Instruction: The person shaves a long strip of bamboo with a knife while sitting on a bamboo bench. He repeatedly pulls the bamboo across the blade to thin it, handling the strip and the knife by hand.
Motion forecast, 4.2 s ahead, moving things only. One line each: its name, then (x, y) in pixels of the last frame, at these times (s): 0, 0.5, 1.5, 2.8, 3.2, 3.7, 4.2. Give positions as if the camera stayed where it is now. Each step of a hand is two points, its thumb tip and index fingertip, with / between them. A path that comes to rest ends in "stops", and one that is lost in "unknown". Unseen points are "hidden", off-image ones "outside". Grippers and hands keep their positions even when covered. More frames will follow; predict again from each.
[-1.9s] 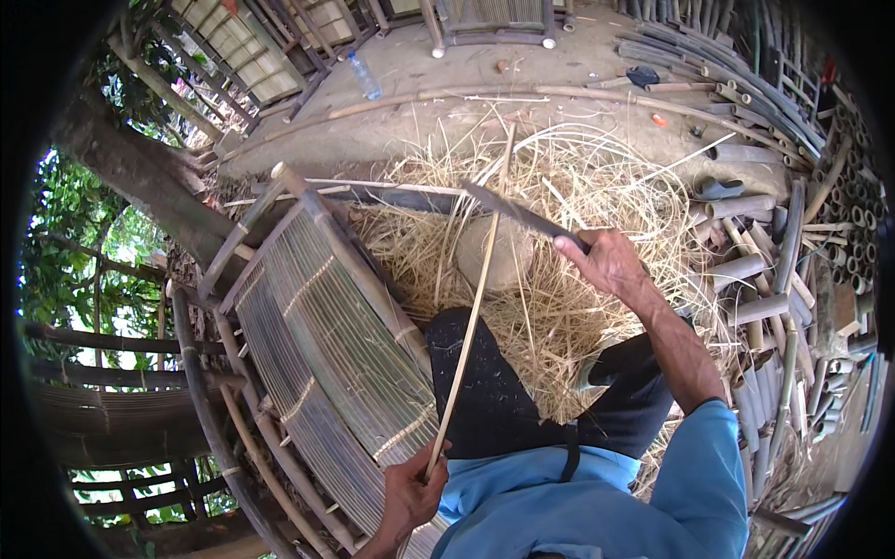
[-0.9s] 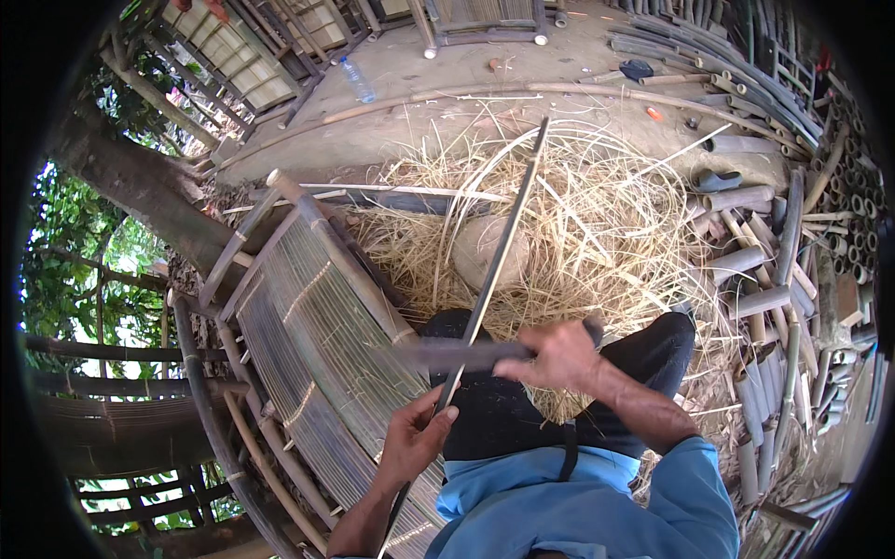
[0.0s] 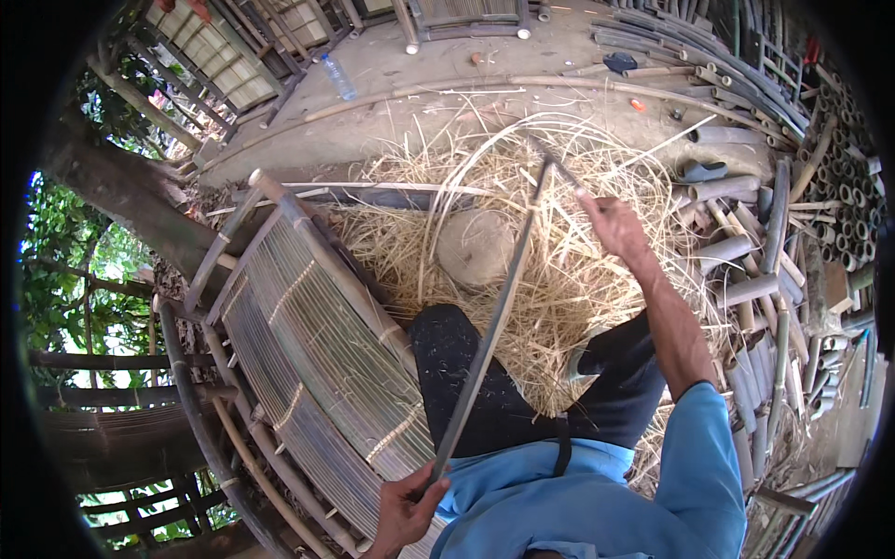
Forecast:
black-handled knife: (566, 175) (555, 233) (498, 205) (448, 275) (449, 272) (429, 280) (389, 291)
thin bamboo strip: (475, 375) (480, 383) (415, 450) (286, 459) (289, 451) (280, 457) (296, 470)
left hand: (445, 481)/(447, 469) (460, 450)/(460, 441) (395, 530)/(411, 532) (293, 459)/(287, 454) (293, 447)/(291, 444) (280, 442)/(273, 441) (296, 460)/(284, 463)
right hand: (576, 194)/(585, 220) (525, 243)/(518, 252) (476, 202)/(482, 211) (447, 290)/(456, 291) (452, 290)/(458, 290) (434, 299)/(442, 299) (426, 309)/(430, 298)

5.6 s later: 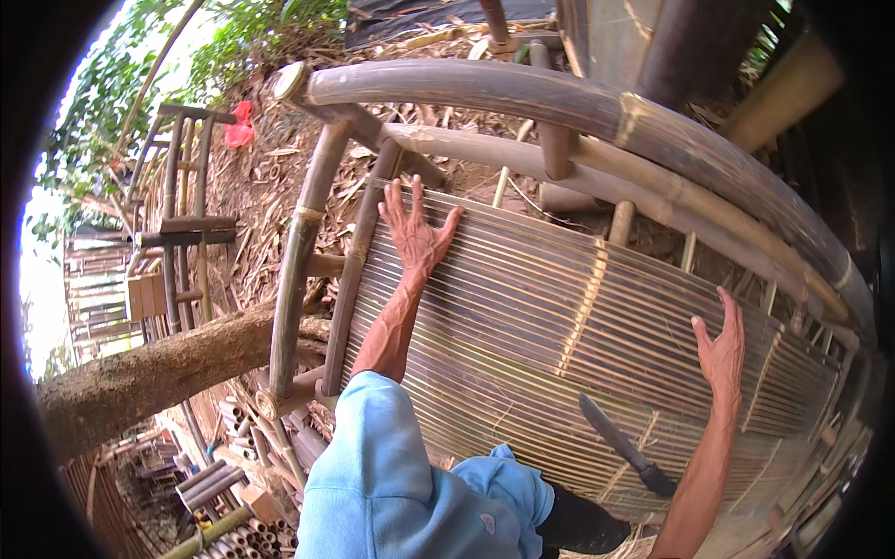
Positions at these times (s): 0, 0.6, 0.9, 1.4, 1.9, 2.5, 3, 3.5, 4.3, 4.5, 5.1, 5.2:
black-handled knife: (625, 447) (625, 447) (625, 447) (625, 447) (628, 445) (784, 442) (715, 414) (676, 425) (688, 456) stops
thin bamboo strip: (587, 238) (592, 246) (593, 251) (598, 245) (614, 247) (621, 252) (618, 254) (669, 272) hidden hidden hidden hidden
left hand: (459, 211)/(417, 177) (460, 216)/(435, 186) (462, 220)/(441, 190) (463, 220)/(433, 179) (471, 219)/(443, 180) (599, 270)/(589, 219) (598, 264)/(581, 238) (592, 301)/(592, 255) (648, 519)/(650, 514) (662, 525)/(666, 519) outside/(644, 554) outside/(621, 557)
right hand: (702, 318)/(723, 286) (725, 311)/(745, 307) (728, 314)/(744, 310) (747, 319)/(772, 302) (634, 485)/(669, 456) (737, 431)/(744, 443) (671, 444)/(682, 452) (631, 453)/(637, 462) outside outside (409, 378)/(394, 373) (399, 370)/(391, 357)

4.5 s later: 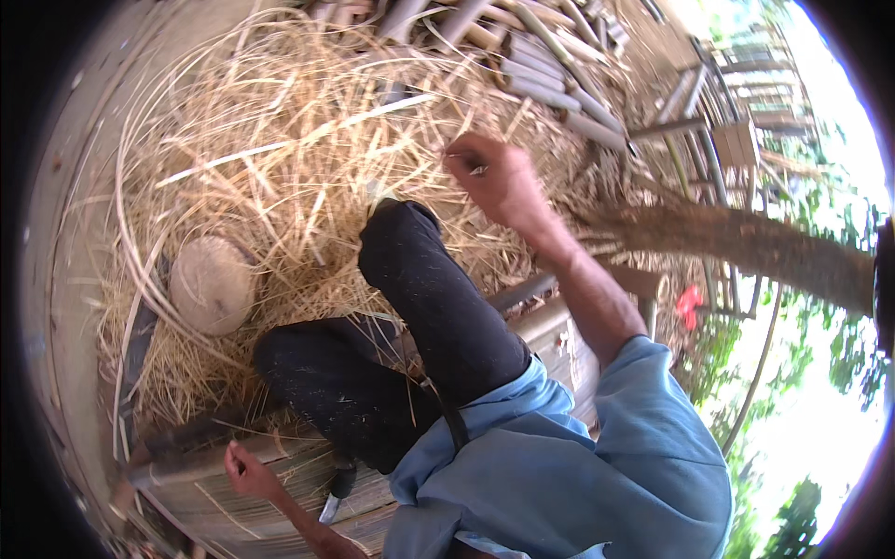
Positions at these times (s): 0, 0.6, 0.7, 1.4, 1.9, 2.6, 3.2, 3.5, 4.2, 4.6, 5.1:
small clear plastic bag: hidden (552, 340) (555, 341) (421, 366) (413, 382) (434, 381) (419, 368) (418, 367) (440, 371) (452, 397) outside
left hand: (236, 442)/(233, 439) (220, 439)/(222, 435) (234, 417)/(234, 413) (428, 374)/(414, 357) (425, 390)/(408, 379) (424, 384)/(419, 372) (409, 366)/(408, 353) (421, 365)/(412, 354) (420, 370)/(416, 352) (428, 391)/(416, 364) outside
right hand: (450, 163)/(450, 157) (550, 350)/(559, 339) (557, 346)/(564, 345) (419, 366)/(415, 350) (401, 369)/(402, 362) (419, 372)/(412, 364) (405, 355)/(410, 346) (406, 355)/(409, 347) (443, 357)/(427, 338) (459, 370)/(443, 358) outside

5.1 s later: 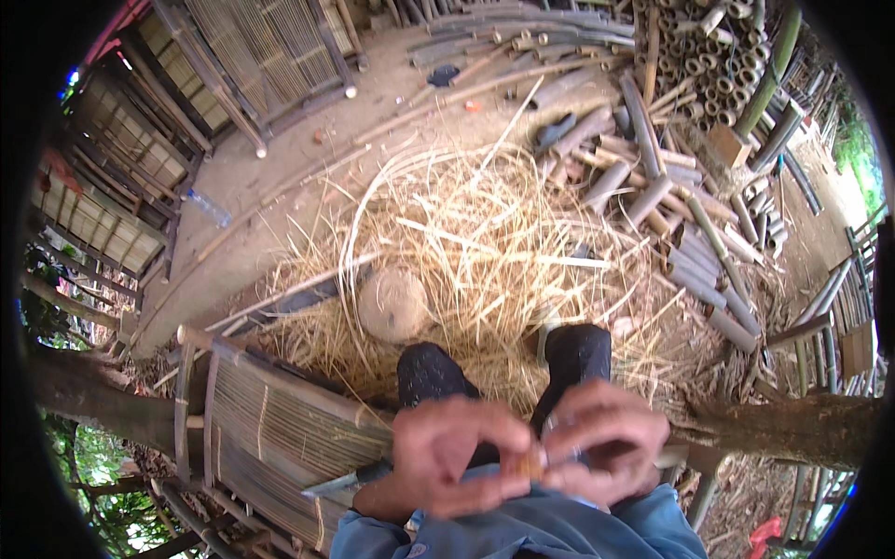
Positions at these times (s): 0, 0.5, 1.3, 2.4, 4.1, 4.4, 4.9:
black-handled knife: (350, 481) (350, 481) (350, 481) (360, 469) (365, 235) (361, 250) (349, 262)
small clear plastic bag: (543, 458) (602, 440) (633, 428) hidden hidden hidden hidden
left hand: (522, 481)/(524, 429) outside (361, 413)/(354, 409) (305, 490)/(301, 491) (335, 389)/(319, 393) stops
right hand: (539, 477)/(548, 446) outside (654, 410)/(659, 398) (394, 465)/(384, 450) (376, 255)/(379, 254) (368, 269)/(372, 264) (360, 274)/(363, 266)

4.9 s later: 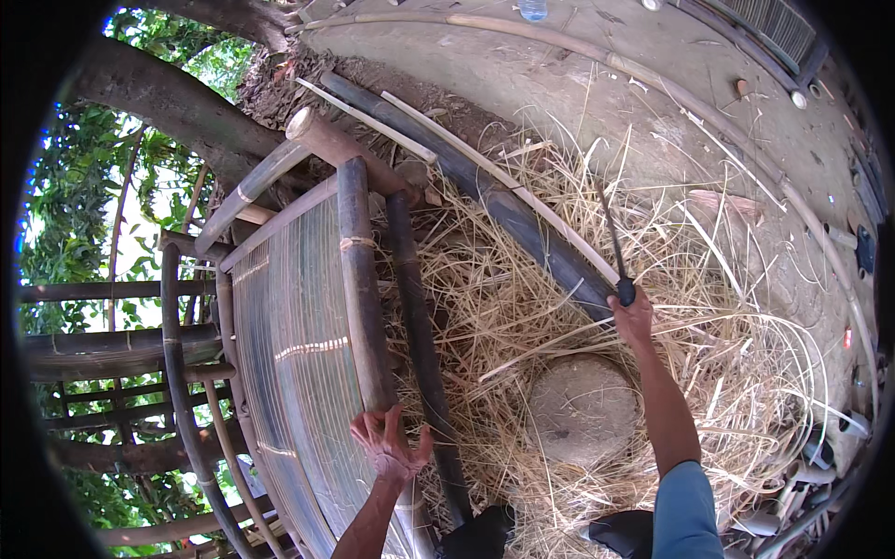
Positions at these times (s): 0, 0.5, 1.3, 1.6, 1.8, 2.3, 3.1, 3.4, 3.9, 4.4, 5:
black-handled knife: (618, 256) (643, 293) (633, 273) (633, 281) (635, 286) (704, 240) hidden hidden outside (711, 330) (630, 288)
wide dark split bamboo piece: (489, 196) (516, 215) (498, 201) (499, 199) (505, 201) (528, 173) (290, 165) (258, 264) (214, 280) (201, 241) (201, 241)
long bamboo slat with dark skin and pale inside: (509, 182) (509, 182) (509, 182) (509, 182) (509, 182) (509, 182) (509, 182) (509, 182) (509, 182) (509, 182) (530, 193)
left hand: (422, 430)/(400, 409) (421, 431)/(405, 410) (419, 428)/(400, 408) (421, 429)/(402, 410) (424, 429)/(404, 409) (422, 425)/(400, 404) (133, 277)/(186, 280) (166, 438)/(209, 419) (147, 477)/(163, 450) (289, 546)/(264, 528) (414, 535)/(411, 529)
right hand: (609, 297)/(622, 290) (641, 329)/(654, 324) (614, 308)/(628, 304) (620, 314)/(636, 313) (618, 319)/(625, 318) (668, 285)/(683, 280) (92, 459)/(121, 466) outside outside (684, 376)/(697, 356) (633, 301)/(642, 280)

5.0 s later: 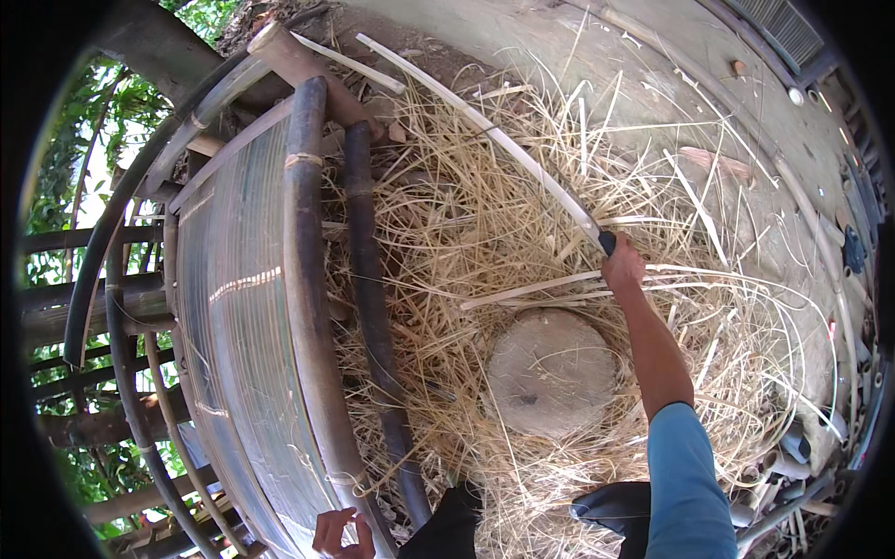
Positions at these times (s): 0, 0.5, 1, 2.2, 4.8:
black-handled knife: (604, 239) (625, 266) (660, 329) hidden outside
long bamboo slat with dark skin and pale inside: (496, 134) (435, 118) (296, 92) hidden (144, 347)
left hand: (355, 518)/(351, 511) (441, 300)/(403, 267) (411, 112)/(488, 110) unknown
right hand: (605, 259)/(616, 238) (621, 297)/(636, 267) (654, 364)/(677, 343) unknown

